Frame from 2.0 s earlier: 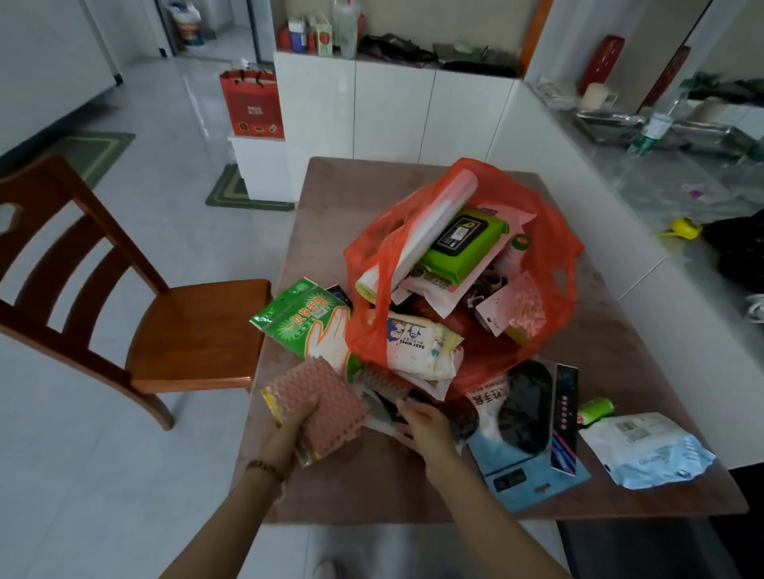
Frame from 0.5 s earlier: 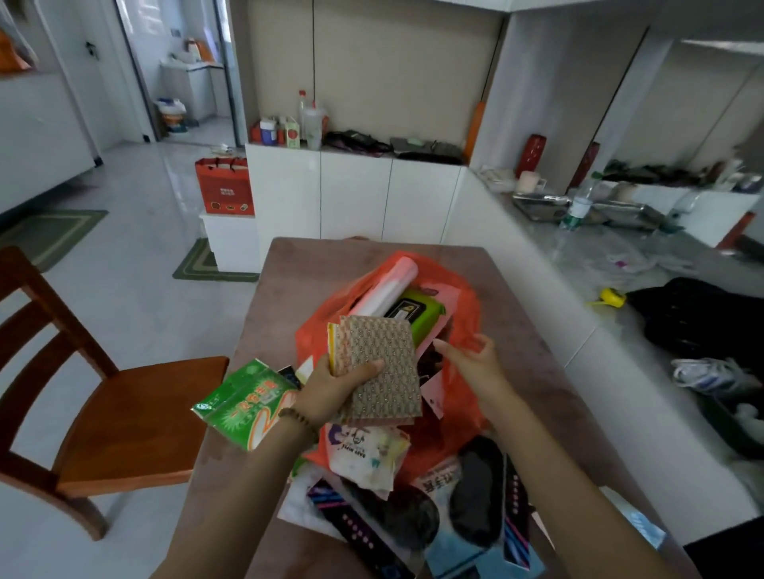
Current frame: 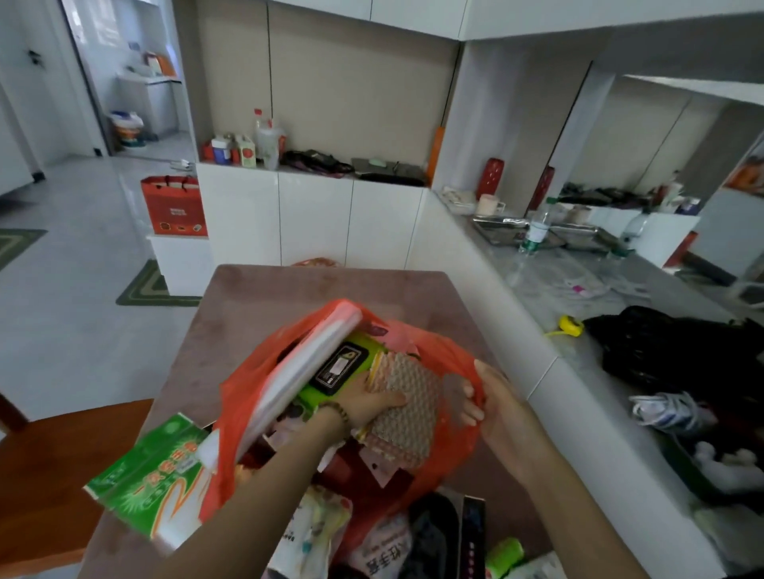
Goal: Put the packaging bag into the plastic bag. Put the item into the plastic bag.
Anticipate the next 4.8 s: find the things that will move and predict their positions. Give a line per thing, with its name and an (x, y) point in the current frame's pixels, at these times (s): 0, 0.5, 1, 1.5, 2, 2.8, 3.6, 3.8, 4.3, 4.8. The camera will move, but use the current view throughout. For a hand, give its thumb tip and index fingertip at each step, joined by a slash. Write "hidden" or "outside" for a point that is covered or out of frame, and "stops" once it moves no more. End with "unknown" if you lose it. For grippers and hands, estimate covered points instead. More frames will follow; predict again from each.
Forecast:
red plastic bag: (358, 412) (359, 420) (351, 430) (352, 430) (352, 430) (352, 430) (352, 430) (352, 425) (356, 426) (346, 422)
stack of woven scouring pads: (402, 406) (412, 413) (416, 413) (409, 426) stops
pack of black insoles: (444, 537) (444, 537) (444, 537) (444, 537) (434, 573) outside outside (304, 575) (307, 561) (367, 557)
white roll of plastic bags: (286, 380) (286, 380) (286, 380) (286, 380) (286, 380) (286, 380) (286, 380) (238, 436) (269, 421) (289, 414)
left hand: (411, 394)/(395, 377) (420, 402)/(376, 370) (403, 417)/(378, 392) outside/(373, 570) outside outside (225, 511)/(190, 486) (244, 511)/(205, 456) (218, 488)/(222, 462) (232, 481)/(241, 464)
right hand: (470, 364)/(473, 376) (492, 362)/(485, 359) (488, 392)/(475, 379) (458, 578)/outside outside/(459, 562) outside outside (313, 568)/(321, 568) (316, 545)/(327, 547) (372, 539)/(372, 533)

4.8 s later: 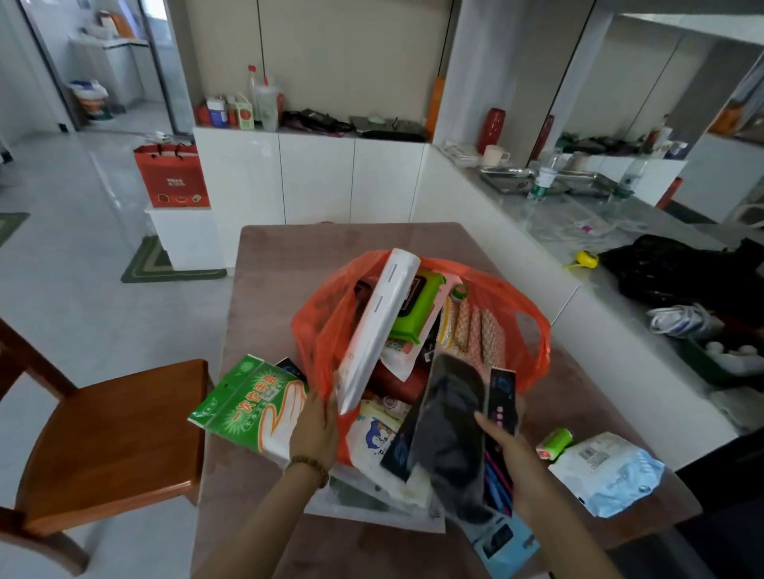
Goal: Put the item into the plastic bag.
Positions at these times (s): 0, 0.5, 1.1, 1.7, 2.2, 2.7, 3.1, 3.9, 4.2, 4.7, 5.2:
red plastic bag: (418, 340) (418, 346) (411, 340) (410, 333) (416, 333) (409, 322) (416, 324) (432, 245) (434, 222) (419, 264) (426, 276)
pack of black insoles: (463, 436) (462, 317) (454, 335) (439, 330) (431, 256) stops
pack of black insoles: (412, 448) (418, 306) (415, 347) (397, 342) (417, 322) stops
white roll of plastic bags: (377, 331) (395, 237) stops
left hand: (334, 391)/(332, 381) (338, 386)/(335, 374) (358, 379)/(354, 372) (378, 361)/(372, 344) (384, 366)/(374, 359) (392, 322)/(401, 333) (401, 240)/(412, 263) (394, 80)/(409, 99) (391, 48)/(409, 66) (381, 136)/(393, 159) (382, 222)/(352, 202)
right hand: (468, 419)/(461, 420) (465, 300)/(450, 312) (466, 356)/(466, 343) (465, 350)/(484, 374) (423, 420)/(440, 380) (411, 382)/(396, 351) (422, 294)/(429, 291) (477, 98)/(506, 82) (482, 81)/(508, 64) (455, 173)/(461, 165) (477, 225)/(498, 214)

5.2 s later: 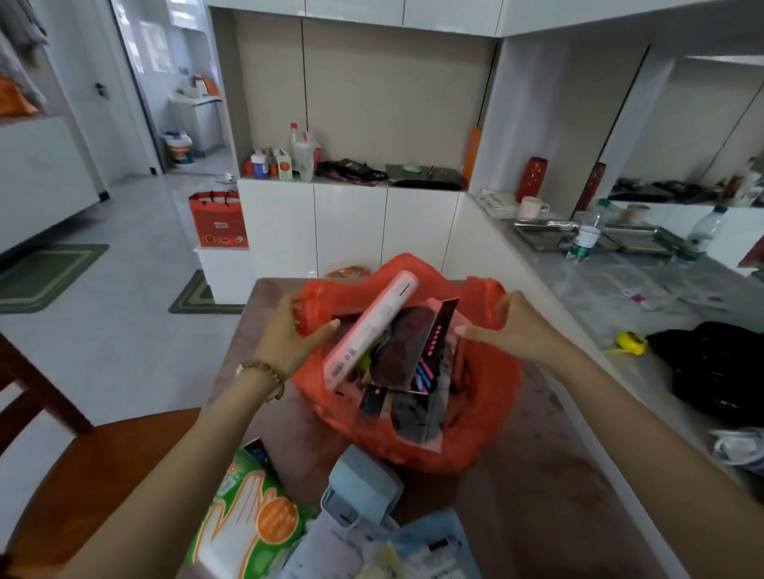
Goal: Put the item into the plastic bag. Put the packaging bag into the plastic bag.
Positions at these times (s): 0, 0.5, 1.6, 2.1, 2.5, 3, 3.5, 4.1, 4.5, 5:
red plastic bag: (408, 370) (394, 363) (394, 363) (394, 363) (393, 372) (384, 353) (389, 342) (387, 344) (381, 364) (371, 374)
yellow baby wipes pack: (384, 563) (384, 563) (396, 519) (370, 438) (399, 352) (380, 303) (361, 286) (375, 322) (363, 331) (344, 350)
light blue mug: (363, 487) (363, 487) (355, 494) (337, 417) (370, 353) (354, 311) (336, 311) (315, 312) stops
left hand: (338, 323)/(312, 295) (359, 544)/(312, 499) (349, 477)/(337, 491) (299, 362)/(305, 376) (341, 322)/(343, 335) (296, 228)/(307, 259) (300, 221)/(318, 239) (303, 233)/(322, 245) (305, 289)/(304, 280) (262, 402)/(235, 382)
right hand: (456, 329)/(486, 314) (395, 566)/(437, 503) (406, 509)/(398, 501) (400, 433)/(370, 419) (418, 347)/(395, 342) (388, 296)/(376, 299) (363, 277)/(357, 279) (377, 316)/(401, 309) (365, 340)/(389, 317) (313, 416)/(312, 393)

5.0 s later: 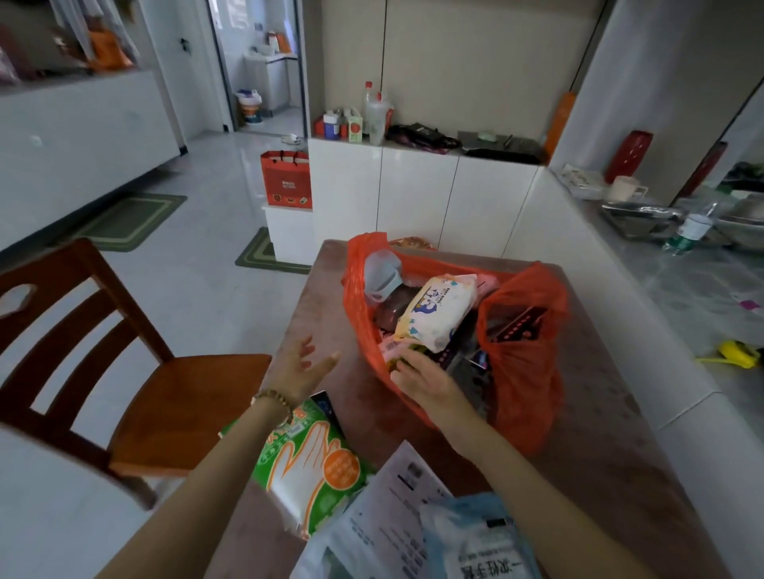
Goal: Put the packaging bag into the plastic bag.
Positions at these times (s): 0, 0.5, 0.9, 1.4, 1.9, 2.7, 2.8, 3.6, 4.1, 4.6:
red plastic bag: (460, 340) (460, 340) (460, 340) (460, 340) (458, 348) (443, 324) (441, 326) (451, 362) stops
green disposable gloves pack: (304, 463) (298, 457) (298, 452) (376, 358) (431, 333) (452, 272) (449, 274) (447, 280) stops
blue disposable gloves pack: (477, 540) (477, 540) (477, 540) (477, 540) hidden hidden hidden outside outside outside
flat white packets: (382, 519) (382, 519) (382, 519) (382, 519) (382, 519) (382, 519) (382, 519) (386, 557) (363, 554) (322, 550)
left hand: (339, 357)/(312, 335) (292, 461)/(268, 461) (288, 449)/(263, 428) (356, 339)/(355, 324) (364, 265)/(369, 270) (380, 247)/(382, 247) (380, 256)/(380, 257) (371, 507)/(330, 482) (358, 532)/(347, 532) outside
right hand: (391, 378)/(389, 355) (322, 437)/(349, 435) (298, 448)/(303, 443) (383, 366)/(385, 350) (438, 331)/(434, 330) (443, 269)/(450, 277) (441, 280)/(449, 290) (491, 525)/(497, 505) (478, 572)/(467, 567) (415, 561)/(410, 550)

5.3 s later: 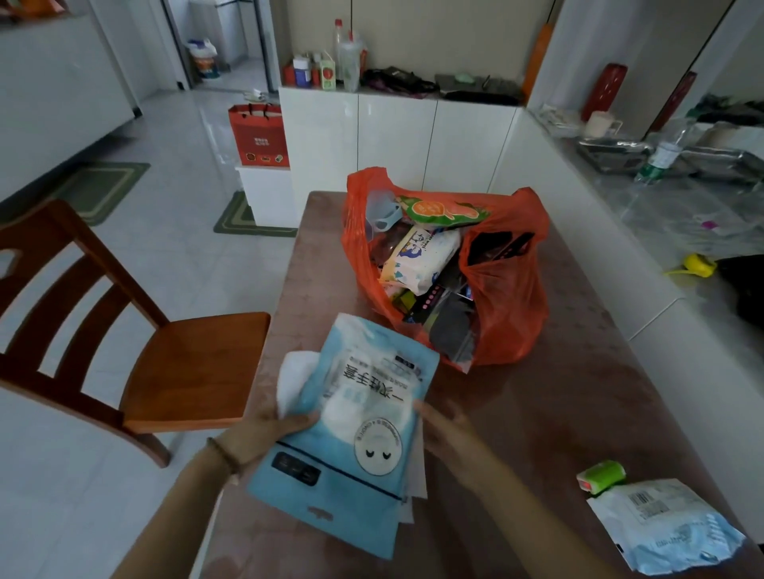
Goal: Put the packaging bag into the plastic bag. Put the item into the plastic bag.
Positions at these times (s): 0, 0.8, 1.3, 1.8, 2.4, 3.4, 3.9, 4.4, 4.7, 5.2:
red plastic bag: (451, 269) (451, 269) (490, 240) (459, 240) (444, 263) (445, 271) stops
blue disposable gloves pack: (355, 430) (382, 264) (416, 279) (492, 240) (485, 260) stops
flat white packets: (298, 380) (315, 239) (363, 238) (442, 224) (428, 254) stops
blue and white wipes pack: (665, 525) hidden hidden hidden hidden (688, 531) (691, 517) (618, 394) (450, 338) (422, 272)
small green packet: (600, 476) (600, 476) (600, 476) (600, 476) (600, 476) (584, 473) (568, 454) hidden hidden hidden
left hand: (317, 421)/(319, 418) (365, 275)/(352, 256) (399, 278)/(377, 254) (480, 249)/(458, 247) (447, 257)/(430, 247) (609, 465)/(572, 448) (608, 457)/(594, 449) (551, 385)/(556, 359) (345, 308)/(281, 306) (342, 265)/(308, 261)
right hand: (409, 403)/(425, 397) (479, 231)/(470, 243) (521, 180)/(518, 203) (545, 191)/(546, 209) (530, 241)/(531, 239) (674, 530)/(680, 548) (654, 497)/(652, 494) (607, 379)/(558, 396) (452, 322)/(425, 312) unknown

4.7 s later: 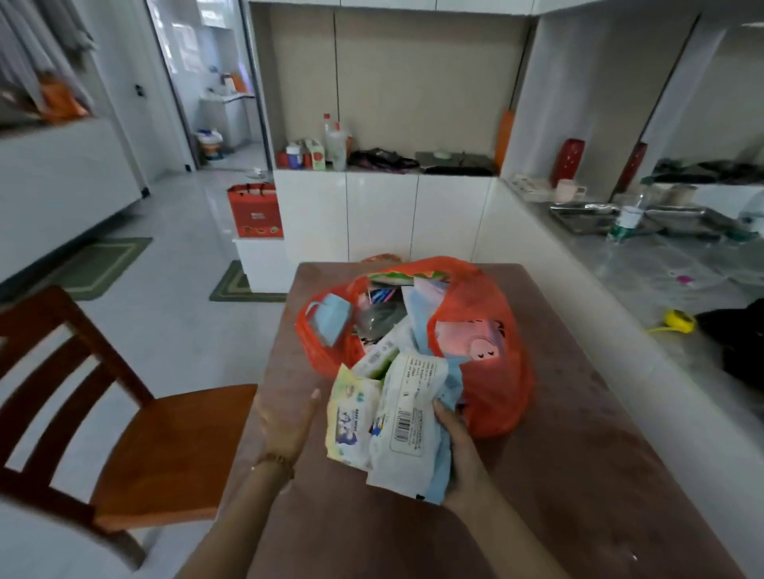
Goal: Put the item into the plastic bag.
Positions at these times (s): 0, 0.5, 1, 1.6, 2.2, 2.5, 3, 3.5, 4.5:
red plastic bag: (424, 340) (424, 340) (417, 333) (420, 310) (419, 324) (417, 328) (417, 328) (417, 328) (426, 334)
yellow baby wipes pack: (353, 418) (353, 418) (353, 418) (353, 418) (353, 418) (349, 413) (324, 415) (366, 333) (378, 313)
blue and white wipes pack: (414, 426) (386, 350) (369, 301) (394, 300) (380, 303) stops
left hand: (320, 388)/(257, 388) (321, 341)/(289, 337) (311, 310)/(315, 312) (327, 257)/(323, 278) (332, 316)/(324, 300) (362, 428)/(347, 409) (337, 417)/(339, 420) (371, 323)/(373, 331) (327, 340)/(318, 358)

